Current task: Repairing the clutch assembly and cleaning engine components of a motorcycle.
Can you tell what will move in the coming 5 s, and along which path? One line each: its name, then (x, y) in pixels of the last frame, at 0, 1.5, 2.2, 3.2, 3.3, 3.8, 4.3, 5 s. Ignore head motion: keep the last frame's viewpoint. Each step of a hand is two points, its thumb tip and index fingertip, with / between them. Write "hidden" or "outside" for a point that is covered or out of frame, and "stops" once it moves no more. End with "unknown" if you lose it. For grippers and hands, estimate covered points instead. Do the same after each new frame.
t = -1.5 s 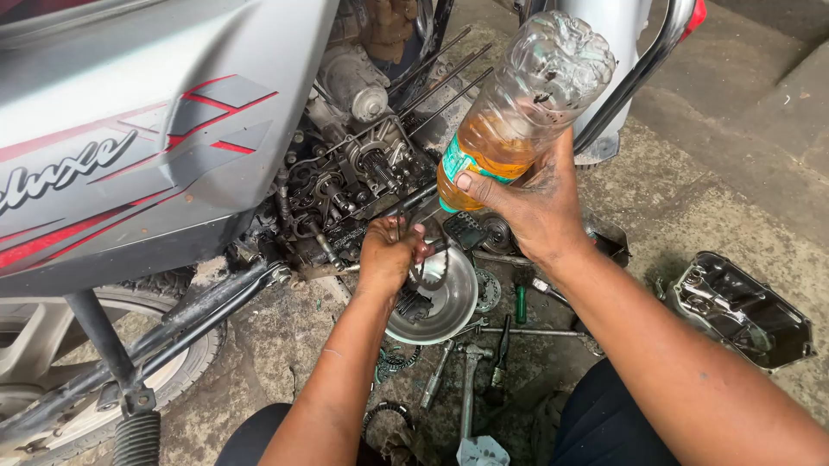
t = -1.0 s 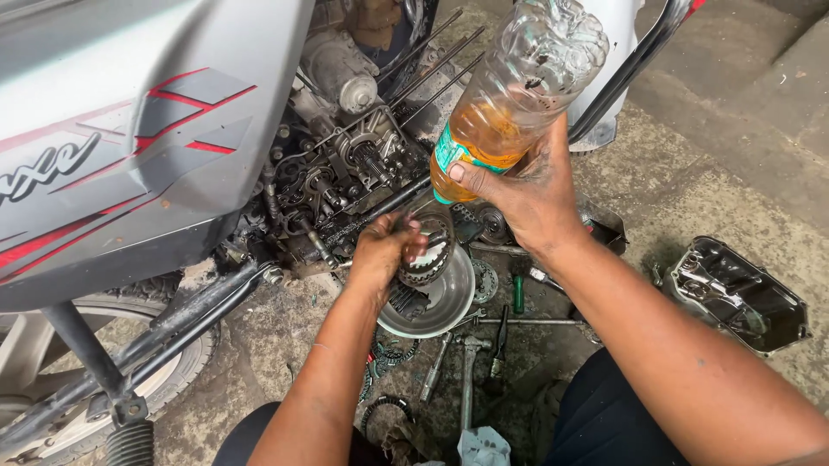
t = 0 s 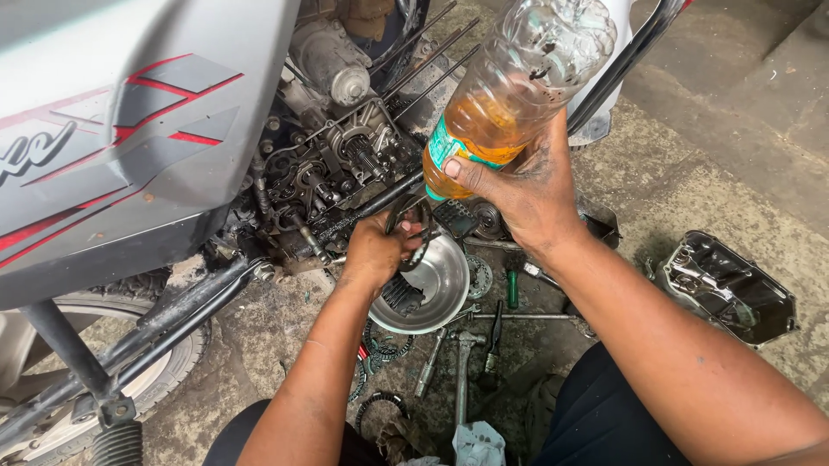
plastic bottle of amber liquid with green cap: (513, 101) (484, 113) (486, 118) (488, 113) (486, 112) (488, 111) (486, 118) (483, 118)
bunch of toothed clutch plate rings: (412, 233) (405, 233) (406, 243) (410, 215) (411, 223) (411, 209) (408, 227) (410, 225)
left hand: (410, 225)/(415, 222) (407, 209)/(409, 212) (407, 215)/(407, 208) (410, 213)/(410, 201) (406, 207)/(410, 209) (402, 202)/(409, 196) (406, 206)/(413, 210) (400, 209)/(403, 199)

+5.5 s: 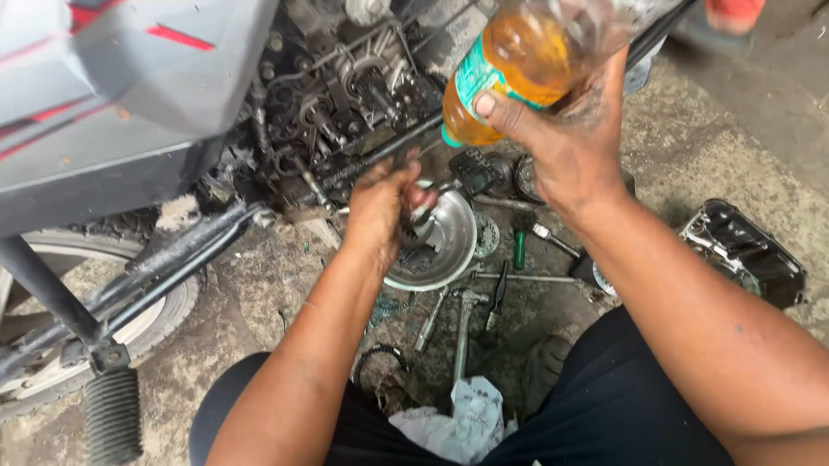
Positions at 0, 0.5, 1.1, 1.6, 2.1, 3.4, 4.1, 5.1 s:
plastic bottle of amber liquid with green cap: (531, 54) (541, 48) (550, 46) (547, 65) (549, 42) (560, 116) (660, 98) (772, 144)
bunch of toothed clutch plate rings: (414, 201) (416, 168) (426, 157) (430, 184) (418, 195) (426, 146) (468, 219) (588, 287)
left hand: (417, 167)/(414, 159) (420, 167)/(421, 156) (433, 173)/(433, 164) (433, 175)/(431, 175) (438, 162)/(435, 181) (407, 149)/(409, 137) (439, 185)/(455, 200) (572, 281)/(570, 278)
right hand: (485, 102)/(572, 0) (489, 99)/(577, 1) (501, 102)/outside (483, 118)/(573, 15) (488, 103)/outside (573, 95)/(548, 100) (701, 70)/(664, 78) outside/(772, 107)

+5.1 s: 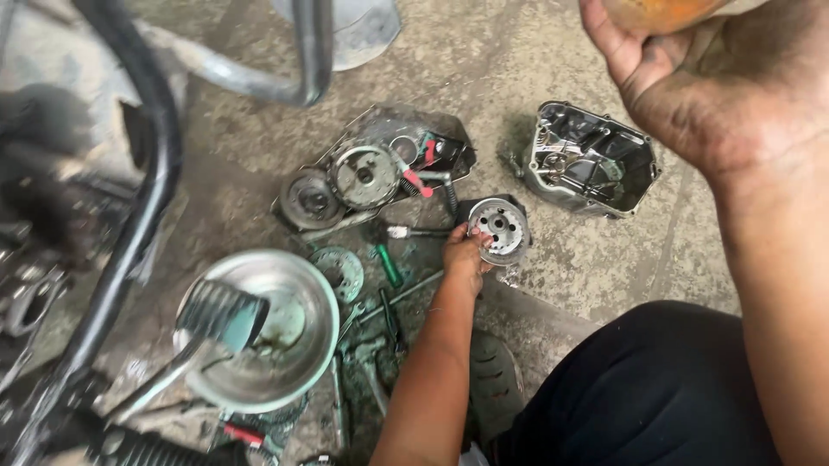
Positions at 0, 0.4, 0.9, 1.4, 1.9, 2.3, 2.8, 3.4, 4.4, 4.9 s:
plastic bottle of amber liquid with green cap: (661, 13) (646, 5) (613, 13) (597, 9) (606, 2) outside (508, 106) hidden hidden hidden
clutch basket with ring gear: (364, 176) (364, 176) (364, 176) (363, 164) (372, 162) (365, 161) (407, 293) outside outside outside
left hand: (477, 230)/(474, 225) (488, 230)/(471, 221) (359, 202)/(340, 194) (404, 200)/(384, 181) (388, 190)/(385, 182) (396, 179)/(370, 175) (390, 228)/(362, 222) (40, 445)/(4, 463) (60, 464)/outside outside
right hand: outside outside (667, 9)/outside (661, 10)/outside outside outside unknown

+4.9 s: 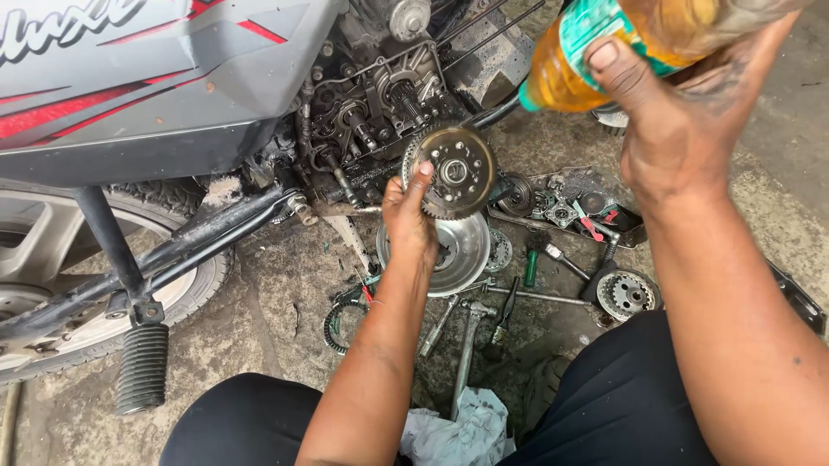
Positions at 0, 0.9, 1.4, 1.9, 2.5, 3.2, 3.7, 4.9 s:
plastic bottle of amber liquid with green cap: (641, 36) (676, 26) (692, 41) (689, 132) (578, 305) (564, 301) stops
steel socket extension tool: (438, 328) (438, 328) (438, 328) (438, 328) (438, 328) (436, 322) (435, 319) (437, 300)
left hand: (423, 166)/(415, 177) (414, 164)/(413, 177) (401, 161)/(413, 153) (437, 158)/(424, 168) (469, 175)/(445, 182) (465, 180)/(444, 184) (461, 173)/(439, 177) (469, 172)/(446, 176)
right hand: (598, 75)/outside (625, 86)/outside (664, 68)/outside (786, 88)/(699, 87) (590, 328)/(577, 298) (461, 326)/(443, 311) (457, 336)/(446, 322) (507, 299)/(498, 281)

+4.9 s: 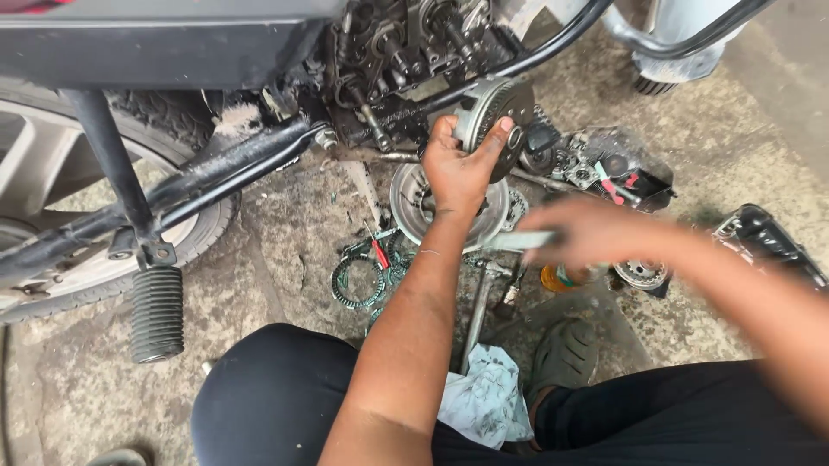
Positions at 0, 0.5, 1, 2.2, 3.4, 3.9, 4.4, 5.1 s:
plastic bottle of amber liquid with green cap: (560, 274) (560, 274) (560, 274) (560, 274) (569, 286) outside (811, 13) outside
clutch basket with ring gear: (496, 127) (502, 127) (504, 129) (510, 135) (477, 131) (491, 136) (493, 142) (495, 123)
left hand: (504, 124)/(479, 127) (510, 121)/(485, 126) (512, 124)/(486, 126) (507, 124)/(483, 129) (447, 123)/(439, 145) (467, 125)/(456, 139) (470, 129)/(458, 139) (467, 120)/(454, 131)
right hand: (534, 261)/(522, 243) (816, 80)/(764, 52) (815, 59)/(774, 40) outside/(779, 26) (586, 302)/(587, 286) outside/(823, 33) (712, 62)/outside (779, 55)/outside

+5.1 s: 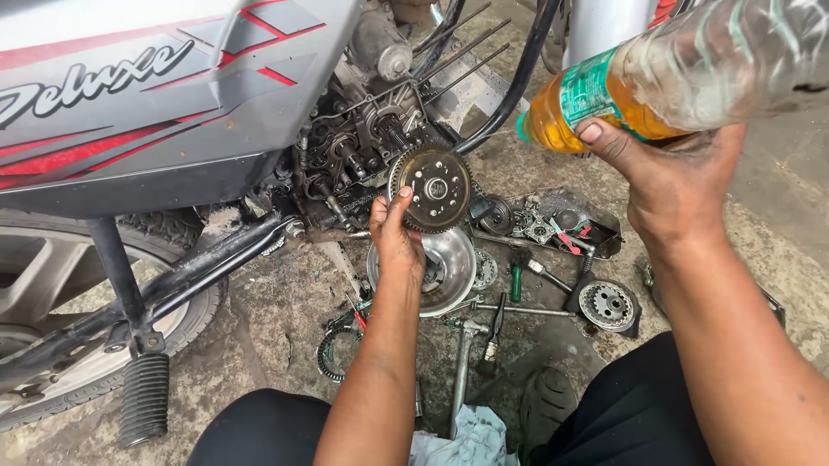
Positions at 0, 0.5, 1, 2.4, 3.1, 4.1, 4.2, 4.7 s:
plastic bottle of amber liquid with green cap: (667, 80) (659, 72) (689, 64) (722, 68) (728, 60) (746, 46) (745, 44) (712, 58)
clutch basket with ring gear: (430, 189) (424, 191) (419, 181) (414, 177) (415, 178) (425, 187) (424, 187) (446, 190)
left hand: (405, 190)/(397, 200) (393, 200)/(393, 198) (404, 190)/(400, 187) (386, 185)/(401, 180) (384, 186)/(403, 182) (393, 191)/(410, 176) (392, 191)/(411, 177) (456, 226)/(441, 204)
right hand: (581, 135)/(652, 57) (565, 152)/(641, 54) (603, 134)/(669, 50) (604, 140)/(649, 69) (618, 133)/(667, 59) (655, 97)/(714, 39) (649, 101)/(707, 42) (616, 121)/(672, 59)

